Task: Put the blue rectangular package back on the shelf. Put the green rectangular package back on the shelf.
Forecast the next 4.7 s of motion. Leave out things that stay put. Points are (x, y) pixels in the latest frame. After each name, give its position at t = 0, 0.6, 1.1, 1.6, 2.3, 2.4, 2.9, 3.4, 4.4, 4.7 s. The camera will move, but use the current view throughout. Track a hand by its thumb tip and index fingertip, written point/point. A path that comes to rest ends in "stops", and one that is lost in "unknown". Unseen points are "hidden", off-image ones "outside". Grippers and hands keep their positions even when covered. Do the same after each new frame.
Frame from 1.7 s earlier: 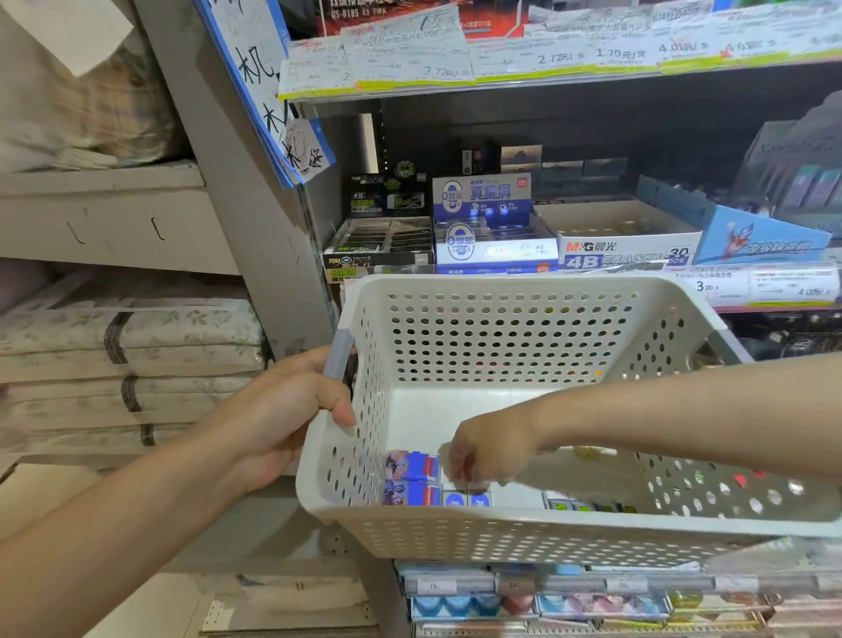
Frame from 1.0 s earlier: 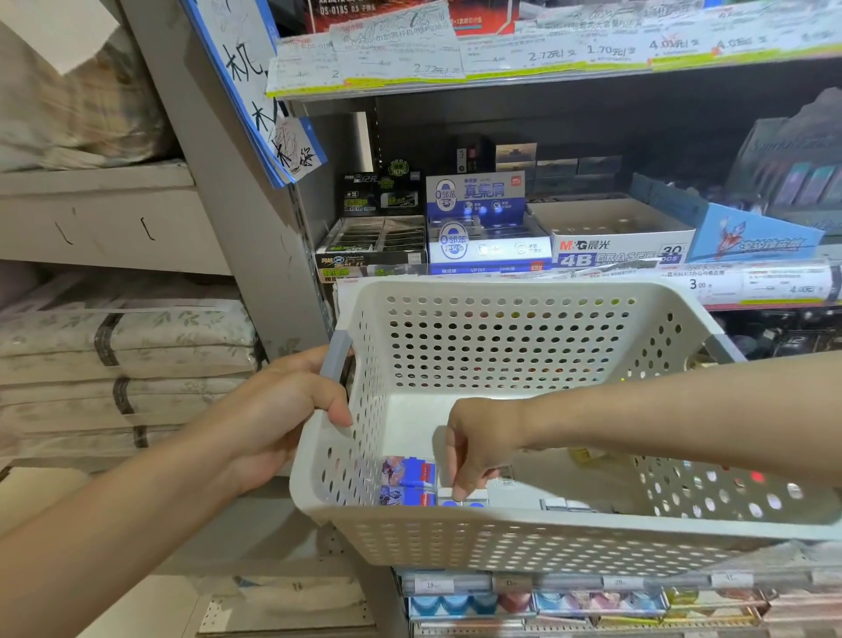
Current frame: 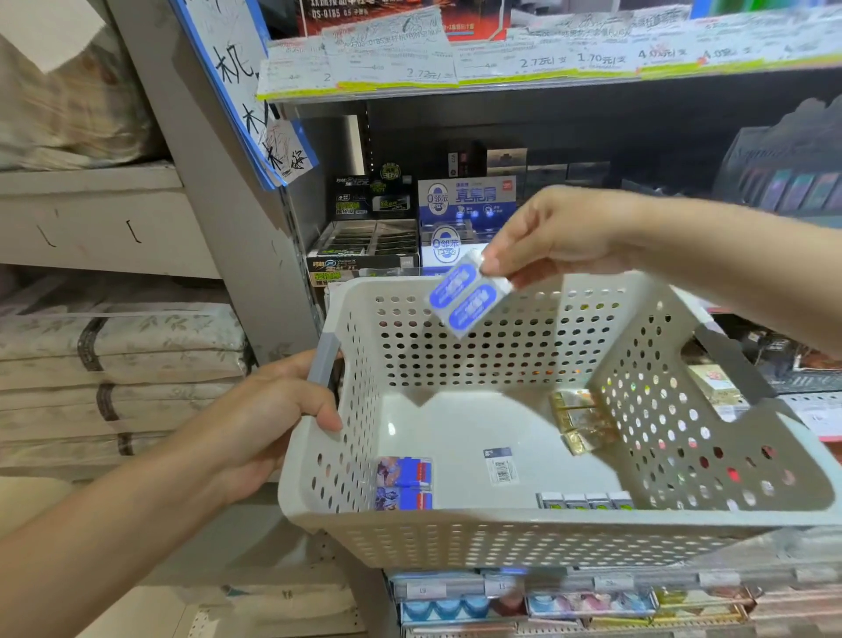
white perforated plastic basket: (524, 421) (524, 418) (521, 414) (517, 415) (520, 422) (518, 425) (516, 445) (534, 460) (581, 458) (562, 450)
blue and white eraser pair: (467, 295) (509, 207) (495, 223) (492, 231) hidden hidden hidden hidden hidden hidden
green and black eraser pair: (562, 501) (562, 501) (562, 501) (562, 501) (562, 501) (562, 501) (562, 501) (562, 501) (562, 501) (625, 542)
left hand: (337, 440)/(384, 360) (337, 441)/(386, 364) (334, 438)/(379, 360) (332, 429)/(379, 356) (335, 432)/(382, 363) (334, 438)/(384, 362) (332, 440)/(388, 364) (345, 444)/(408, 370) (385, 467)/(436, 391) (373, 467)/(418, 389)
right hand: (488, 271)/(484, 275) (525, 196)/(520, 191) (512, 207)/(509, 192) (501, 225)/(512, 201) (462, 209)/(469, 221) (434, 273)/(458, 291) (399, 488)/(425, 475) (461, 491)/(480, 478) (604, 542)/(593, 527) (592, 532)/(583, 520)

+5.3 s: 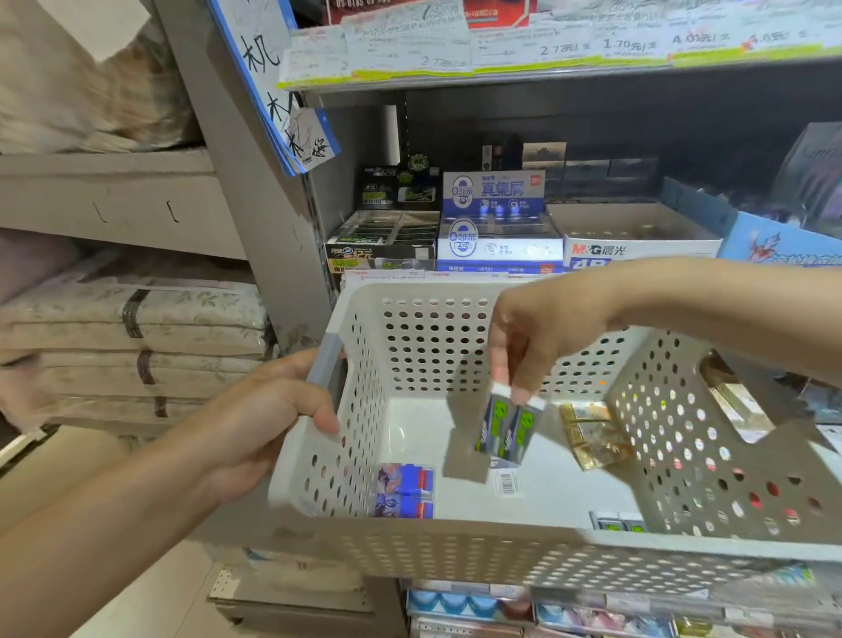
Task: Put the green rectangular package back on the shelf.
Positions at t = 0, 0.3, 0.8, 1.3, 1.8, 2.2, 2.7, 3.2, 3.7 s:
white perforated plastic basket: (529, 431) (502, 423) (465, 430) (458, 426) (455, 424) (456, 425) (460, 431) (485, 435) (505, 432)
green and black eraser pair: (509, 426) (444, 304) (400, 206) (385, 213) (371, 219) (360, 230) stops
left hand: (341, 433)/(388, 367) (317, 432)/(361, 359) (273, 432)/(316, 367) (269, 435)/(313, 370) (266, 436)/(309, 367) (271, 436)/(315, 372) (277, 440)/(318, 375) (296, 437)/(345, 373) (325, 431)/(368, 377)
right hand: (517, 402)/(499, 393) (467, 286)/(454, 284) (420, 192)/(412, 196) (392, 198)/(395, 200) (362, 210)/(365, 213) (360, 229)/(370, 215) (392, 228)/(358, 231) (397, 216)/(368, 196) (450, 307)/(440, 311)

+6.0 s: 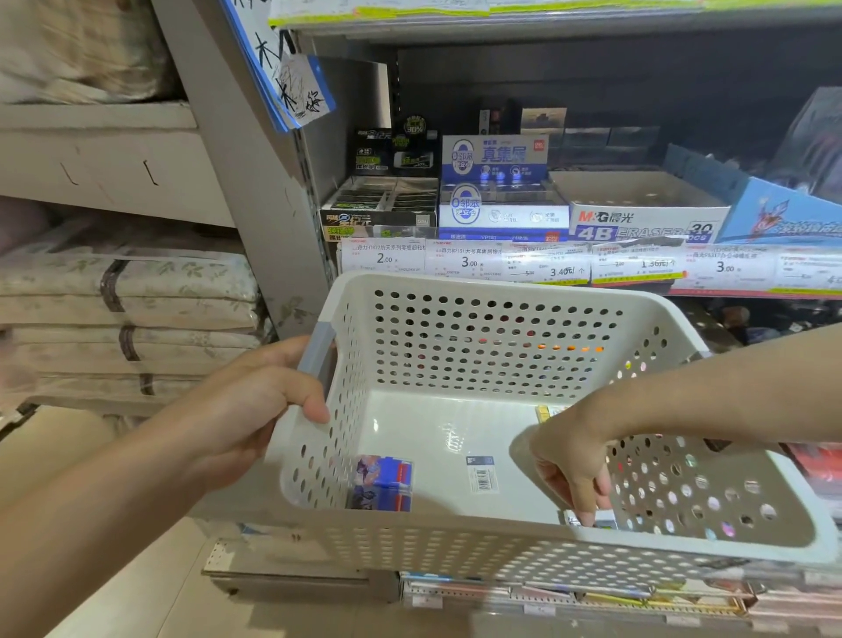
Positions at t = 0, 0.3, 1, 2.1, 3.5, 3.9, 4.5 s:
white perforated plastic basket: (510, 429) (507, 422) (506, 399) (481, 402) (484, 400) (483, 402) (475, 403)
green and black eraser pair: (589, 520) (588, 506) (491, 368) (392, 173) (395, 200) stops
left hand: (323, 425)/(376, 359) (323, 416)/(372, 350) (305, 406)/(359, 330) (291, 400)/(336, 336) (290, 401)/(337, 335) (285, 401)/(333, 337) (280, 407)/(321, 342)

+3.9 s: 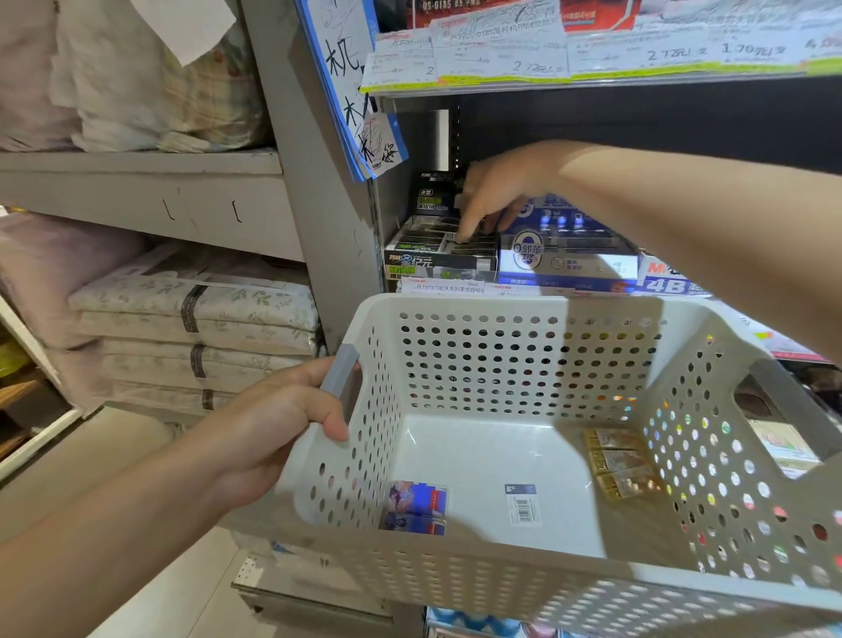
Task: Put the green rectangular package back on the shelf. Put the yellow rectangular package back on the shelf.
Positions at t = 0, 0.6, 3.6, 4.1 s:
white perforated plastic basket: (542, 460) (535, 462) (827, 543) (797, 508)
yellow eraser pair: (622, 474) (622, 474) (780, 555) (808, 336)
left hand: (342, 439)/(392, 378) (337, 444)/(382, 385) (565, 508)/(625, 431) (546, 478)/(596, 411)
right hand: (460, 237)/(464, 229) (445, 245)/(428, 226) (743, 524)/(729, 520) (736, 310)/(741, 332)

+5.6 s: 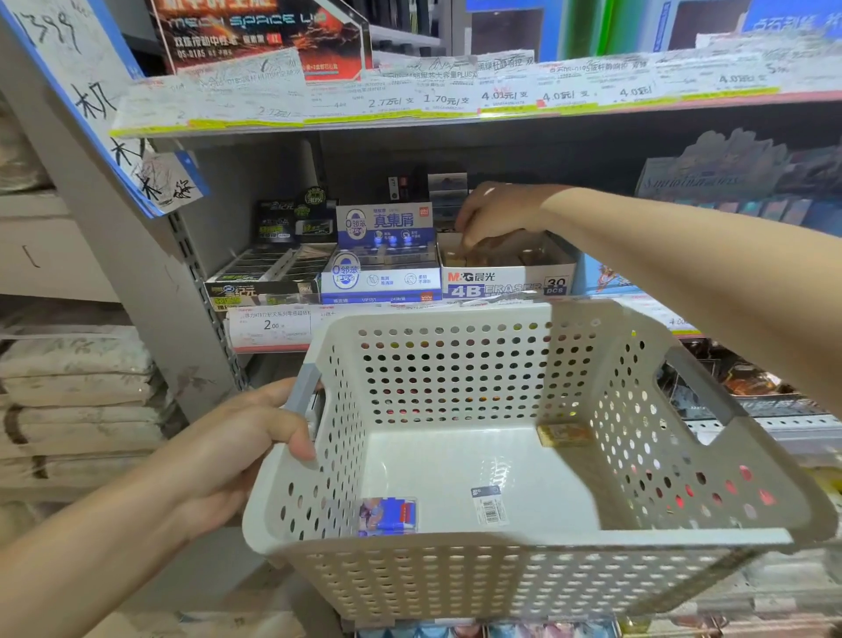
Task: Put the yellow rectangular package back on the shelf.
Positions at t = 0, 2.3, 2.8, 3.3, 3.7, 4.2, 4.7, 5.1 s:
white perforated plastic basket: (507, 454) (496, 469) (502, 466) (504, 465) (498, 462) (494, 460) (503, 458) (505, 460)
single yellow eraser: (563, 434) hidden (485, 396) (485, 240) (489, 242) (493, 254) (491, 252) hidden
left hand: (307, 463)/(351, 392) (281, 479)/(351, 391) (284, 482)/(355, 389) (286, 481)/(356, 396) (281, 481)/(352, 394) (282, 475)/(349, 394) (293, 469)/(357, 386) (293, 467)/(359, 388)

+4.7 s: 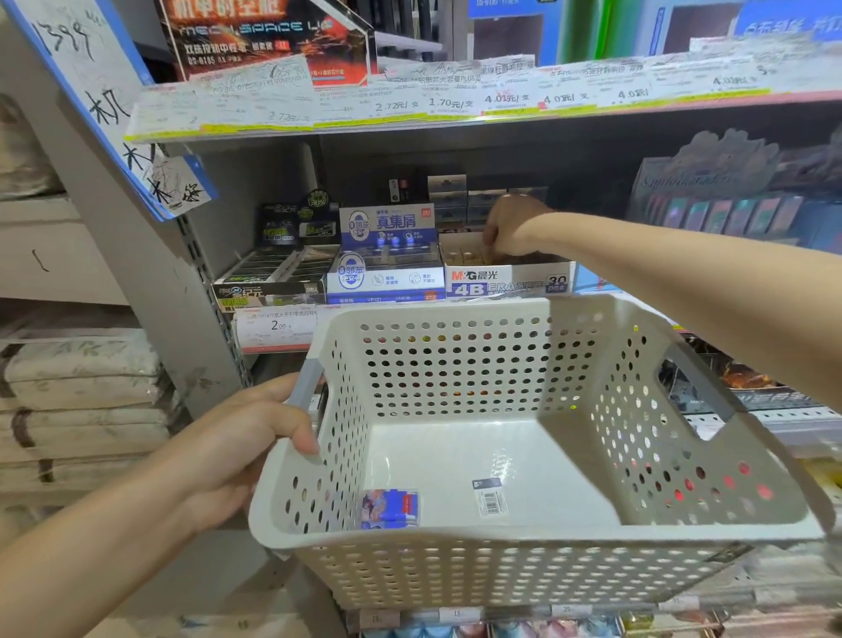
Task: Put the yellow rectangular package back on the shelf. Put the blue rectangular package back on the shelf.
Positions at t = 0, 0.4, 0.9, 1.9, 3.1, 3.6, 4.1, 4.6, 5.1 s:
white perforated plastic basket: (510, 450) (512, 452) (530, 456) (728, 493) (753, 455) (773, 442) (793, 429) (762, 432) (784, 431)
blue package with red stripe: (391, 504) (391, 504) (391, 504) (550, 541) (781, 274) (718, 226) (686, 233) (683, 238) (684, 244)
left hand: (307, 463)/(366, 383) (307, 461)/(369, 384) (330, 473)/(387, 395) (534, 516)/(550, 424) (563, 445)/(559, 379) unknown
right hand: (490, 247)/(487, 237) (488, 242)/(484, 239) (440, 387)/(461, 391) (535, 533)/(561, 528) (705, 285)/(685, 266) (666, 232)/(646, 225) (641, 251)/(624, 236) (644, 252)/(627, 243) (647, 257)/(624, 241)

